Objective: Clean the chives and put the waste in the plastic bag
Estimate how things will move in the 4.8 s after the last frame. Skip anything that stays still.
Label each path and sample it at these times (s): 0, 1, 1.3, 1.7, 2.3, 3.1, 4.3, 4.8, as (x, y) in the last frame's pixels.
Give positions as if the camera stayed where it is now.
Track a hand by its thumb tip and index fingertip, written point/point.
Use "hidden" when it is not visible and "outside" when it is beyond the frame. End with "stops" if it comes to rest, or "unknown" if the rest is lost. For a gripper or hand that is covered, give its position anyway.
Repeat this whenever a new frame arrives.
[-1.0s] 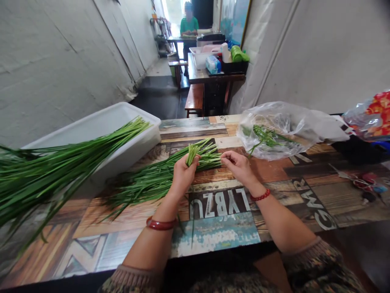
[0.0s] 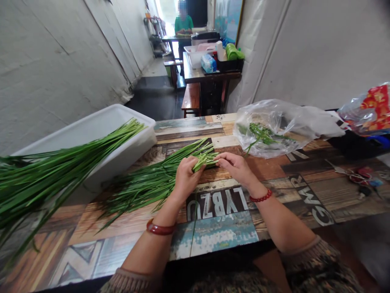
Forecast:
right hand: (220, 159)/(215, 159) (219, 161)/(218, 163) (219, 162)/(217, 165) (224, 153)/(222, 156) (216, 166)/(216, 165) (218, 159)/(218, 166) (218, 158)/(215, 160) (215, 164)/(212, 162)

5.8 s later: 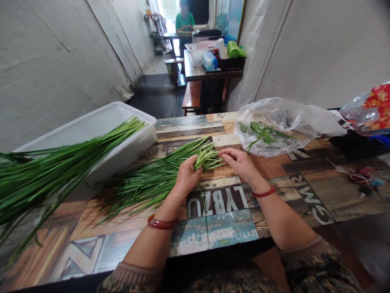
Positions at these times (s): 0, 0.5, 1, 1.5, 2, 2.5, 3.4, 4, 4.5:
left hand: (200, 167)/(202, 168) (201, 162)/(198, 166) (195, 157)/(192, 157) (202, 163)/(200, 167) (208, 167)/(208, 167) (207, 166)/(205, 169) (210, 168)/(208, 170) (206, 164)/(204, 169) (207, 162)/(204, 168)
right hand: (221, 156)/(219, 155) (218, 169)/(215, 167) (220, 177)/(217, 180) (217, 159)/(215, 161) (218, 158)/(217, 162) (220, 157)/(219, 158) (218, 161)/(215, 162) (264, 136)/(265, 128) (222, 165)/(220, 167)

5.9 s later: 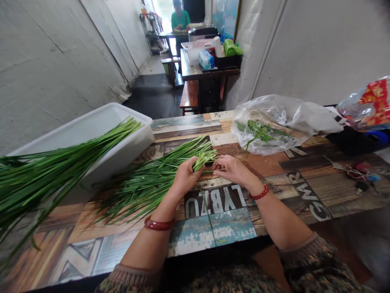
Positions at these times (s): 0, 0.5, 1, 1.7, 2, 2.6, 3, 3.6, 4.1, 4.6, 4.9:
left hand: (203, 166)/(202, 168) (205, 170)/(204, 170) (204, 169)/(202, 171) (202, 163)/(200, 167) (203, 164)/(202, 168) (197, 161)/(199, 161) (199, 162)/(199, 163) (200, 164)/(198, 170) (201, 164)/(200, 166) (203, 167)/(202, 168) (201, 162)/(202, 162)
right hand: (215, 172)/(214, 172) (214, 164)/(215, 167) (220, 154)/(218, 158) (213, 167)/(214, 170) (222, 157)/(216, 157) (216, 162)/(216, 164) (217, 159)/(216, 161) (217, 160)/(216, 160) (211, 165)/(208, 156) stops

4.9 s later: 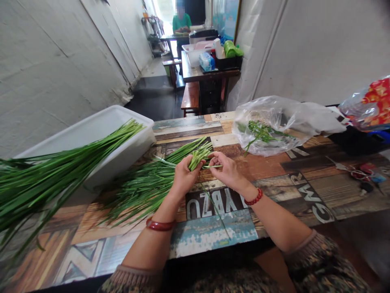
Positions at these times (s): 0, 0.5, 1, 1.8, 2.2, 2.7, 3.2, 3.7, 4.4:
left hand: (202, 163)/(204, 163) (203, 167)/(201, 168) (203, 168)/(201, 171) (204, 167)/(202, 171) (204, 167)/(201, 172) (205, 168)/(203, 172) (204, 168)/(200, 174) (205, 167)/(203, 170) (204, 166)/(203, 169)
right hand: (213, 167)/(208, 159) (211, 168)/(211, 155) (215, 166)/(211, 156) (217, 164)/(213, 162) (261, 137)/(258, 129) (213, 167)/(214, 167) (228, 150)/(223, 156) (211, 162)/(210, 162) (230, 151)/(225, 146)

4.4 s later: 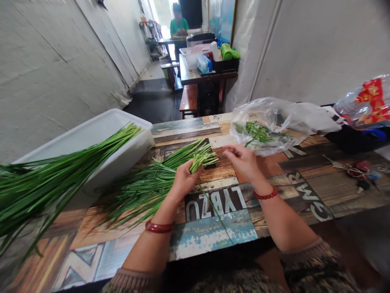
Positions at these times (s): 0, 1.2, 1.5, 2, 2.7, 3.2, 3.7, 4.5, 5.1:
bunch of green chives: (173, 183) (172, 184) (173, 184) (171, 184) (169, 187) (177, 174) (206, 176) (85, 92) (59, 157)
left hand: (202, 168)/(201, 170) (202, 167)/(202, 165) (201, 167)/(201, 167) (201, 169)/(203, 169) (199, 173)/(201, 168) (205, 157)/(201, 161) (230, 159)/(225, 158) (178, 95)/(178, 86) (125, 139)/(109, 138)
right hand: (227, 152)/(223, 148) (202, 173)/(198, 171) (205, 169)/(202, 169) (208, 168)/(206, 160) (220, 157)/(205, 147) (190, 195)/(190, 161) (193, 179)/(192, 166) (192, 210)/(187, 195) (191, 207)/(187, 192)

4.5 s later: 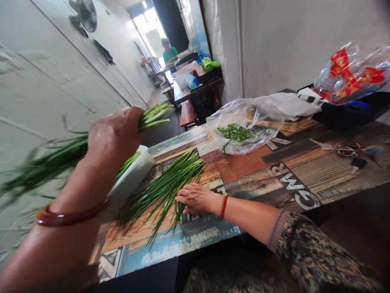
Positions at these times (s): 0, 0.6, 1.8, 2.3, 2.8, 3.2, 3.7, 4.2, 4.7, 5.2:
bunch of green chives: (85, 146) (90, 186) (79, 203) (86, 198) stops
few green chive stalks: hidden hidden (166, 211) (166, 211) (176, 188) (170, 193) stops
left hand: (144, 130)/(141, 124) (129, 165)/(117, 166) (142, 163)/(138, 156) (190, 171)/(189, 169) (189, 171)/(189, 172) (189, 174)/(192, 173) (190, 174)/(191, 174) (192, 176)/(194, 180) stops
right hand: (184, 214)/(180, 202) (183, 212)/(179, 199) (185, 196)/(180, 191) (205, 161)/(200, 160) (202, 160)/(200, 155) (192, 169)/(193, 168) (196, 164)/(198, 167) (194, 166)/(197, 169) (195, 168)/(196, 171) (193, 171)/(196, 173)

